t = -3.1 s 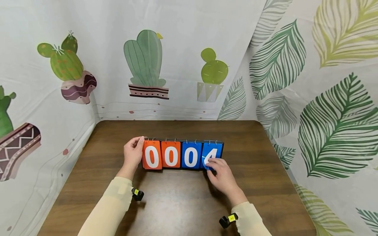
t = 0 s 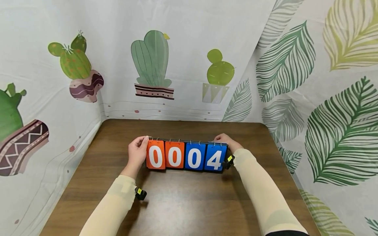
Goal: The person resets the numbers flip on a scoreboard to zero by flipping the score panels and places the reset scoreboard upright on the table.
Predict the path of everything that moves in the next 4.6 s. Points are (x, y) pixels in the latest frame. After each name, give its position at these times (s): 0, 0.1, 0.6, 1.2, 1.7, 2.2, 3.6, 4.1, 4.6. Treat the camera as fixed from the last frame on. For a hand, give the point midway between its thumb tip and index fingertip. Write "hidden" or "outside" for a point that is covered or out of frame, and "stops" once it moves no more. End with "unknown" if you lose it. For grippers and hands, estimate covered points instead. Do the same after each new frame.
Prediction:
blue number card 3: hidden hidden (215, 141) (213, 142) (216, 137) (217, 130) (218, 150) (215, 157) (215, 157)

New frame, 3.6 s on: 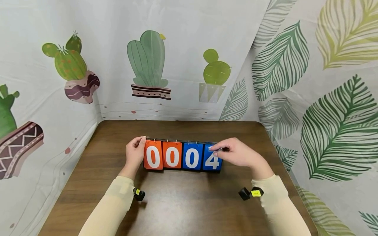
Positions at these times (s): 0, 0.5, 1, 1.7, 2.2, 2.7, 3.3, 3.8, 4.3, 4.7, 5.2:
blue number card 3: (216, 149) (213, 156) stops
right hand: (209, 152) (202, 169) (201, 169) (201, 168) (200, 169) (218, 139) (207, 138) (208, 146) (209, 143) (209, 143) (210, 139)

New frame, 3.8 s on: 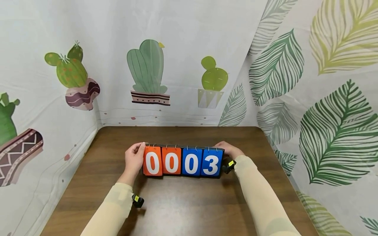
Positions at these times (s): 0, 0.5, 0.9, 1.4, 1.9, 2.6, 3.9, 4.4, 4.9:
blue number card 2: hidden hidden (212, 147) (213, 144) (215, 141) (215, 133) (215, 153) (212, 161) (211, 162)
right hand: (207, 151) (208, 148) (208, 148) (209, 143) (212, 138) (215, 125) (206, 154) (203, 171) (200, 173)

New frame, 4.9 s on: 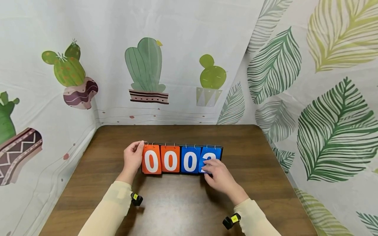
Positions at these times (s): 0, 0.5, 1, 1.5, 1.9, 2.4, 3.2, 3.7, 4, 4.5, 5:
blue number card 1: hidden hidden hidden hidden hidden hidden (208, 141) (209, 133) (211, 130) (215, 136) (213, 154)
right hand: (199, 171) (197, 171) (204, 160) (208, 137) (205, 147) (205, 148) (206, 141) (206, 126) (208, 121) (214, 132) (207, 159)

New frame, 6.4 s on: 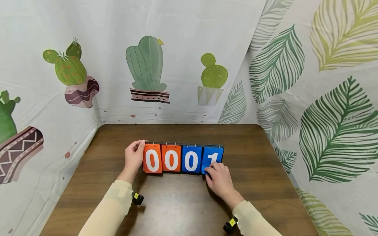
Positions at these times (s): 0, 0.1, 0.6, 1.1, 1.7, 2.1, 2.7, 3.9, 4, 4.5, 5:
blue number card 0: hidden hidden hidden hidden hidden hidden hidden (214, 130) (215, 130) (216, 138) (214, 155)
right hand: (201, 172) (201, 171) (202, 171) (208, 154) (207, 143) (206, 148) (207, 146) (209, 120) (208, 119) (208, 135) (205, 164)

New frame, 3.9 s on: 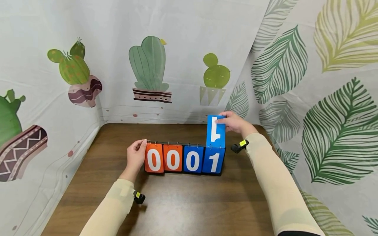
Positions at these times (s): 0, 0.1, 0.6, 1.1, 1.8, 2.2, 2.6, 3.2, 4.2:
blue number card 0: (216, 130) (216, 130) (218, 138) (216, 155) (213, 161) stops
right hand: (211, 120) (210, 119) (210, 135) (207, 164) (200, 173) (200, 172) (210, 152) stops

